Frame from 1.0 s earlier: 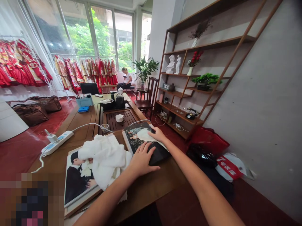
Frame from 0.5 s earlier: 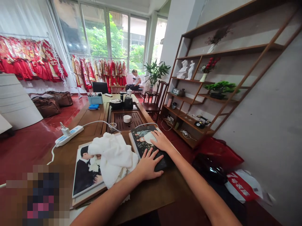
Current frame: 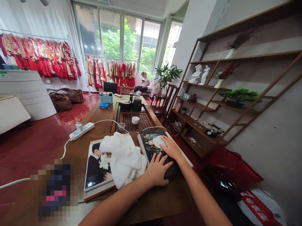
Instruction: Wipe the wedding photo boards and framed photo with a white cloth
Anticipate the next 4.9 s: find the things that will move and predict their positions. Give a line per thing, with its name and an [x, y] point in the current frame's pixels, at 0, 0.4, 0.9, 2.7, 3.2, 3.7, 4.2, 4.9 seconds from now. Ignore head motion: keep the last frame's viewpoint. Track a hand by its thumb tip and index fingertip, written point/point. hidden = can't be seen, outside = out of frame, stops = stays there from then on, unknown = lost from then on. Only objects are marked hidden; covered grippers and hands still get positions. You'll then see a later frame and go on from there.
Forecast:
white cloth: [124, 158] [124, 158] [124, 161] [120, 157] [132, 148] [126, 132] [123, 132] [138, 52]
left hand: [170, 183]/[174, 164] [165, 175]/[164, 160] [100, 160]/[100, 153] unknown
right hand: [161, 145]/[160, 137] [160, 145]/[160, 137] [135, 146]/[135, 135] [131, 140]/[129, 139] [160, 131]/[165, 127] [155, 127]/[154, 120] [118, 118]/[118, 111] outside

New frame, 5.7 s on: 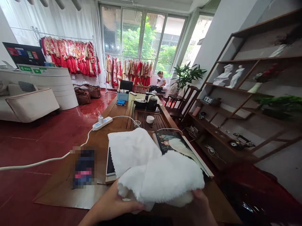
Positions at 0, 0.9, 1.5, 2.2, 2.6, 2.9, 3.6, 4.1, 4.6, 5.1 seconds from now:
white cloth: [151, 171] [139, 156] [136, 154] [141, 175] [141, 172] [139, 171] [139, 163] [138, 165] [135, 168] [142, 180]
left hand: [142, 211]/[142, 182] [123, 138]/[122, 135] [122, 182]/[130, 180] [121, 152]/[124, 146] [120, 199]/[136, 181] [115, 185]/[124, 179] [138, 176]/[154, 168] [138, 184]/[146, 166] [121, 182]/[138, 179] [137, 177]/[146, 170]
right hand: [182, 187]/[182, 171] [150, 137]/[150, 132] [168, 168]/[161, 163] [161, 151]/[158, 144] [151, 195]/[144, 172] [152, 190]/[141, 173] [123, 192]/[122, 171] [141, 209]/[133, 199] [154, 189]/[138, 177] [145, 177]/[141, 169]

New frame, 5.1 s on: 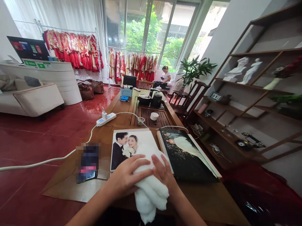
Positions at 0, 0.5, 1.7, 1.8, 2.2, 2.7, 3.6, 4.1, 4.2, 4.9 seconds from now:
white cloth: [149, 181] [152, 136] [145, 145] [144, 137] [148, 153] [146, 146] [147, 153] [144, 144] [146, 147] [145, 140]
left hand: [143, 178]/[153, 171] [128, 153]/[128, 141] [130, 156]/[130, 144] stops
right hand: [151, 177]/[147, 169] [158, 141]/[156, 128] [147, 148]/[141, 139] [145, 142]/[141, 135] [150, 160]/[144, 151] [149, 151]/[143, 145] [151, 161]/[143, 154] [147, 147]/[142, 140] [149, 152]/[143, 144] [148, 143]/[145, 138]

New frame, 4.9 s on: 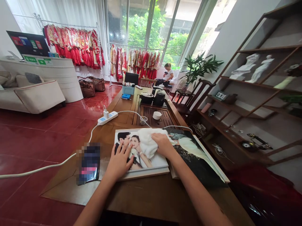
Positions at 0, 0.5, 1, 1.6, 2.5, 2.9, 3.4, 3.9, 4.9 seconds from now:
white cloth: [150, 142] [154, 157] [151, 152] [152, 159] [150, 145] [159, 174] [154, 172] [157, 169] [154, 162]
right hand: [152, 145]/[149, 139] [155, 162]/[149, 153] [152, 160]/[148, 149] [152, 169]/[145, 151] [152, 148]/[147, 139] [160, 183]/[151, 168] [154, 182]/[147, 168] [157, 176]/[152, 165] [154, 169]/[148, 157]

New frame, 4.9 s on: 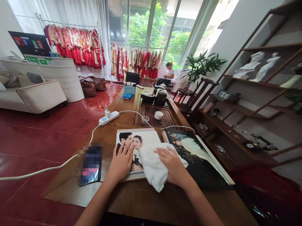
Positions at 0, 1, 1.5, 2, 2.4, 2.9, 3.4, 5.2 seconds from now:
white cloth: [157, 163] [145, 137] [123, 138] [148, 136] [152, 157] [155, 152] [153, 148] hidden
left hand: [132, 155]/[135, 145] [132, 155]/[135, 146] [131, 156]/[133, 153] [132, 156]/[136, 146] stops
right hand: [156, 171]/[151, 158] [145, 142]/[143, 136] [125, 143]/[123, 137] [150, 140]/[149, 137] [152, 167]/[148, 155] [157, 157]/[154, 151] [153, 153]/[151, 147] unknown

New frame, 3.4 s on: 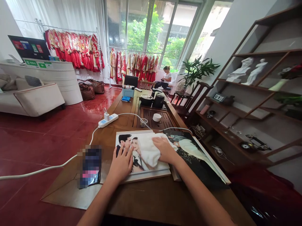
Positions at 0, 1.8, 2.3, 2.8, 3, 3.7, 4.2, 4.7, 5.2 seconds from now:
white cloth: [152, 149] hidden [131, 138] [138, 137] [129, 139] [146, 140] [153, 173] [151, 144] [162, 172]

